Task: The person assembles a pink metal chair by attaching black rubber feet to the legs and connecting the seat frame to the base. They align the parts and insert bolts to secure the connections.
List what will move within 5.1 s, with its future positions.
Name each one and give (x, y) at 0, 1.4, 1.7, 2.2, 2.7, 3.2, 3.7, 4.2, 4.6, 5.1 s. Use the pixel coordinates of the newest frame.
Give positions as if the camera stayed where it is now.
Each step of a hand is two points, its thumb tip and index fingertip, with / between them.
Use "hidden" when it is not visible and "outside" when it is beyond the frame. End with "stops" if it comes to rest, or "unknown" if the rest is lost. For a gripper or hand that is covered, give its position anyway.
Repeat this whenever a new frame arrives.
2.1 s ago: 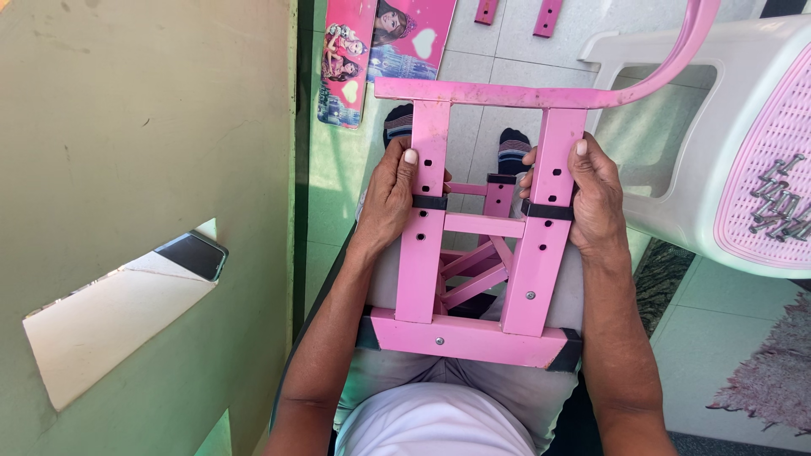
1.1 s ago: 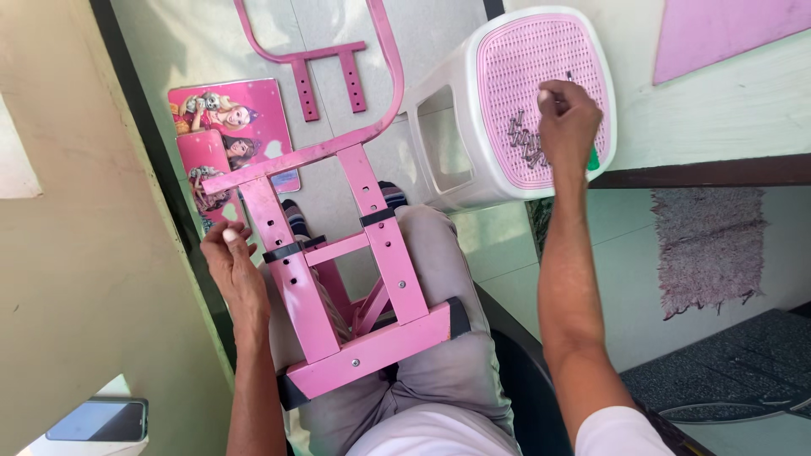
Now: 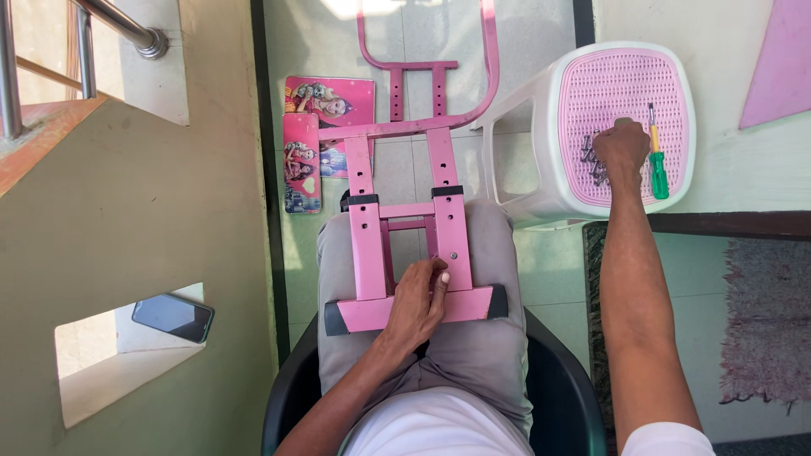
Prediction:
left hand: (446, 273)/(442, 267) (442, 252)/(444, 240) (440, 252)/(442, 241) (441, 255)/(442, 241) (441, 257)/(443, 245) (441, 257)/(443, 244) (440, 256)/(443, 244) (439, 258)/(437, 236) (438, 256)/(442, 244) (438, 256)/(441, 245)
right hand: (605, 133)/(609, 137) (457, 240)/(448, 242) (454, 249)/(448, 240) (454, 252)/(449, 246) (454, 254)/(446, 242) (455, 255)/(450, 245) (457, 249)/(446, 248) (453, 255)/(449, 245) (458, 246)/(446, 249) (460, 248)/(446, 246)

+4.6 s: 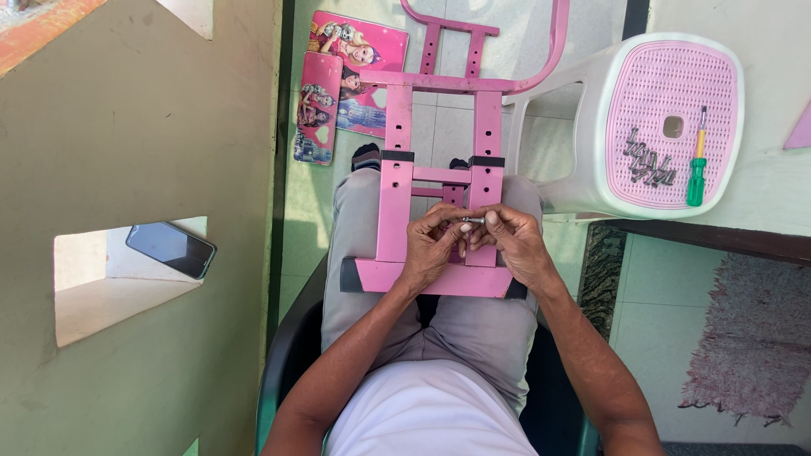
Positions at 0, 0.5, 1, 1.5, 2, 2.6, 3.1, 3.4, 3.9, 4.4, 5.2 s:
right hand: (489, 219)/(474, 220) (492, 220)/(475, 217) (482, 226)/(476, 218) (481, 227)/(475, 217) (488, 222)/(475, 218) (484, 227)/(477, 219) (478, 228)/(475, 217) (482, 226)/(473, 217) (476, 229)/(475, 218) (489, 219)/(474, 215) (487, 221)/(474, 213)

